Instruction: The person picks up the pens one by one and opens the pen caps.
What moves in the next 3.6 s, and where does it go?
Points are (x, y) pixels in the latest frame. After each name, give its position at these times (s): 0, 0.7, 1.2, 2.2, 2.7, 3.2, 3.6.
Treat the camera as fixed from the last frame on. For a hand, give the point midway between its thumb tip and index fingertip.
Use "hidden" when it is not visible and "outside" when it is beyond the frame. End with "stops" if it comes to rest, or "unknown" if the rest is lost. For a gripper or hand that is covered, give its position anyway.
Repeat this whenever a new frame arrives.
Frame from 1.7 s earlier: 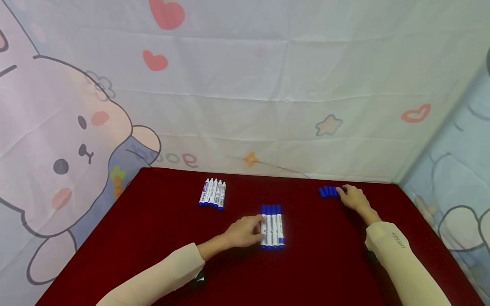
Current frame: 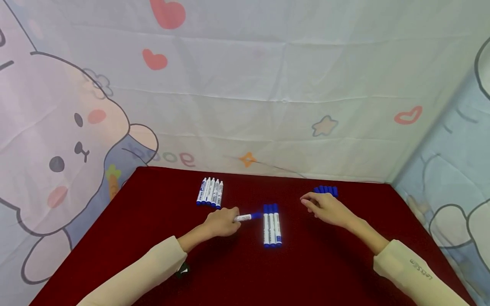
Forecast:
white marker pen: (240, 218) (250, 220) (256, 221) (264, 220) (263, 219) (261, 220) hidden
blue pen cap: (256, 216) (272, 222) (278, 224) (284, 219) (281, 218) (279, 221) hidden
left hand: (236, 218) (247, 220) (254, 221) (266, 220) (261, 220) (261, 220) unknown
right hand: (297, 199) (281, 214) (272, 224) (277, 218) (275, 216) (270, 221) unknown

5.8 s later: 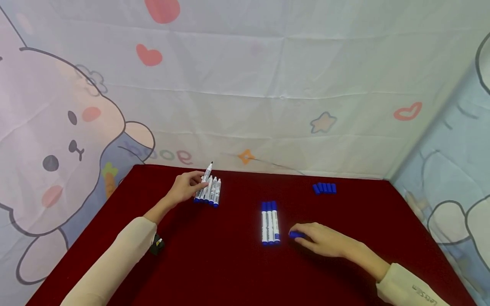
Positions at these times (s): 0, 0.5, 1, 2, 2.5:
white marker pen: (204, 179) (192, 177) (190, 181) (195, 188) (194, 193)
left hand: (207, 178) (197, 174) (194, 176) (198, 180) (207, 177)

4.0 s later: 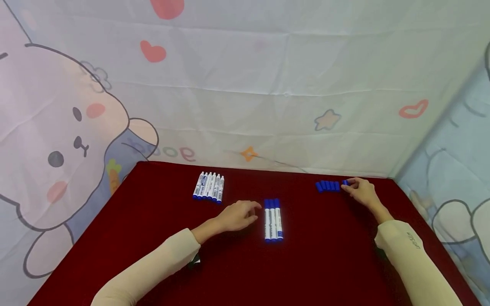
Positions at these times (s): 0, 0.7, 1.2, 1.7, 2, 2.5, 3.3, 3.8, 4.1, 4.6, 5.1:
white marker pen: (267, 224) (267, 224) (268, 225) (266, 225) (263, 225) (251, 222) (248, 215) (257, 220) (260, 220) (261, 221) (266, 219)
blue pen cap: (266, 204) (266, 204) (267, 204) (266, 204) (266, 204) (263, 206) (267, 211) (278, 223) (278, 224) (280, 223) (283, 220)
left hand: (257, 209) (264, 212) (265, 213) (265, 215) (262, 216) (254, 216) (251, 212) (261, 217) (264, 219) (266, 221) (269, 217)
right hand: (337, 182) (335, 184) (336, 183) (331, 180) (319, 184) (311, 191) (298, 201) (280, 217) (276, 222) (270, 222) (275, 219)

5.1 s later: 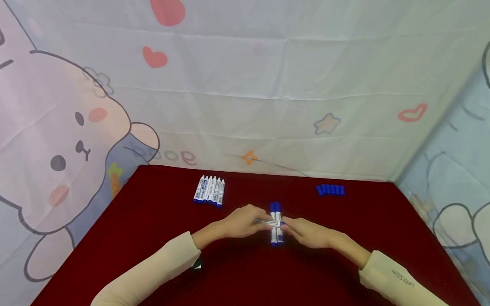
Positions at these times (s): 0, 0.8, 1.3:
white marker pen: (266, 223) (264, 220) (248, 216)
blue pen cap: (283, 224) (294, 222) (301, 220)
left hand: (270, 221) (269, 219) (252, 214)
right hand: (275, 223) (270, 218) (294, 221)

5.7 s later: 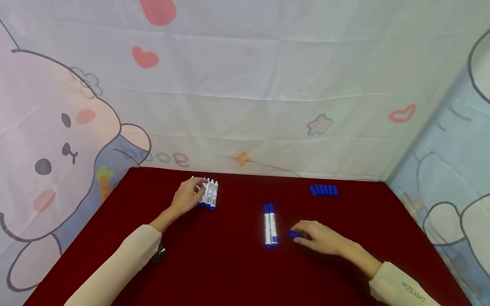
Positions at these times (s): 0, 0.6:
blue pen cap: (294, 235) (314, 202)
left hand: (207, 183) (239, 196)
right hand: (288, 232) (308, 203)

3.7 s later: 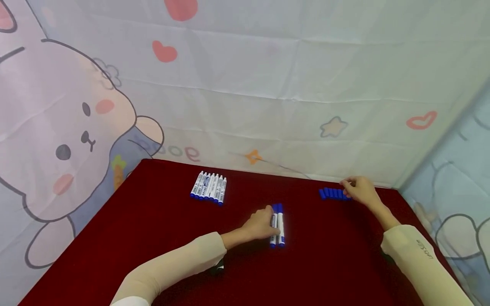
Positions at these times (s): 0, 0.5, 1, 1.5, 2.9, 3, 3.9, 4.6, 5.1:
white marker pen: (274, 229) (263, 228) (250, 221) (256, 224) (262, 227) (262, 227) hidden (244, 214) (225, 196)
blue pen cap: (275, 208) (274, 211) (267, 214) (277, 222) (280, 228) hidden hidden (300, 231) (294, 240)
left hand: (272, 220) (264, 222) (252, 220) (257, 222) (267, 226) (267, 226) unknown
right hand: (333, 181) (318, 185) (306, 195) (295, 207) (273, 227) (273, 227) unknown

